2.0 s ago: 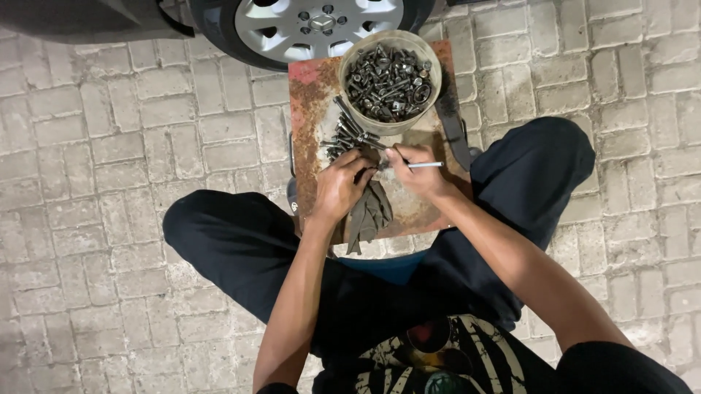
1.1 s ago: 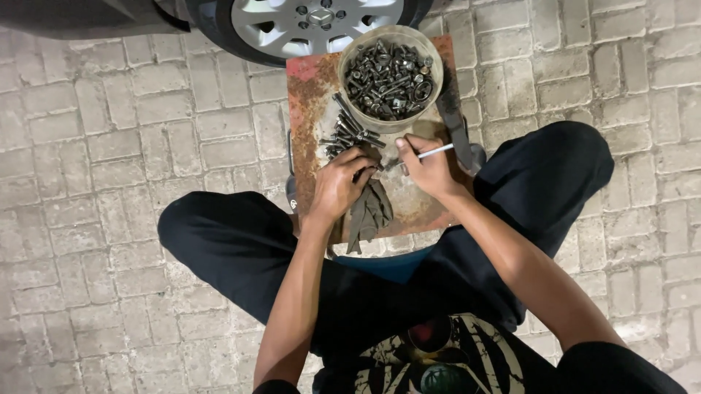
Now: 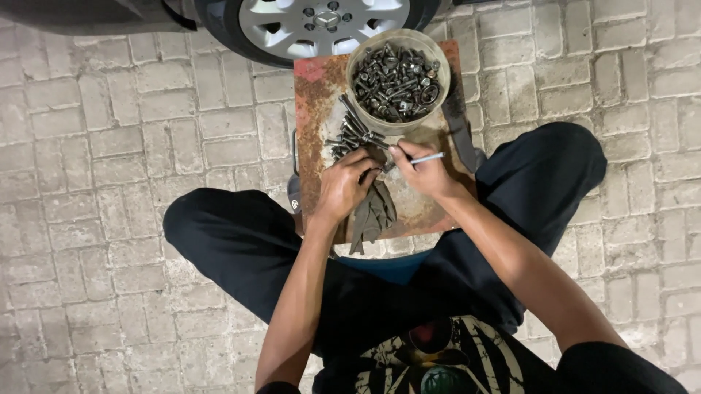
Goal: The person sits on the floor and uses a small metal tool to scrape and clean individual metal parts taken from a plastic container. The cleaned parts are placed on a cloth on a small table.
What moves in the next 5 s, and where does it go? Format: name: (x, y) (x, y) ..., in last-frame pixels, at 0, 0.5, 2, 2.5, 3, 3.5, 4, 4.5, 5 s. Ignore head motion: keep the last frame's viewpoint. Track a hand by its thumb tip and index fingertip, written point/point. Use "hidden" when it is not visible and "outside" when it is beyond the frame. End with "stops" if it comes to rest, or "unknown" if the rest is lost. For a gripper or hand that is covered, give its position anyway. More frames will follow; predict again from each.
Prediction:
right hand: (394, 145)/(407, 167) (393, 150)/(409, 170) (392, 154)/(411, 172) (390, 151)/(410, 172) (395, 150)/(408, 169) (390, 150)/(408, 171) (389, 151)/(406, 172) (408, 155)/(402, 164) (407, 152)/(404, 166)

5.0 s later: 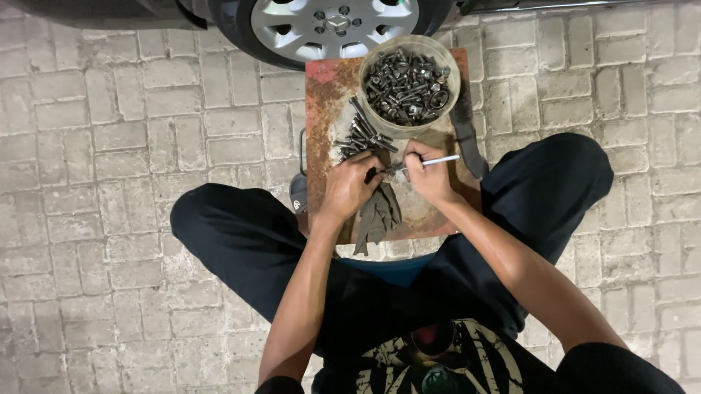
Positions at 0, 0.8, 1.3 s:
small brush tool with silver handle: (425, 163) (428, 166) (417, 175)

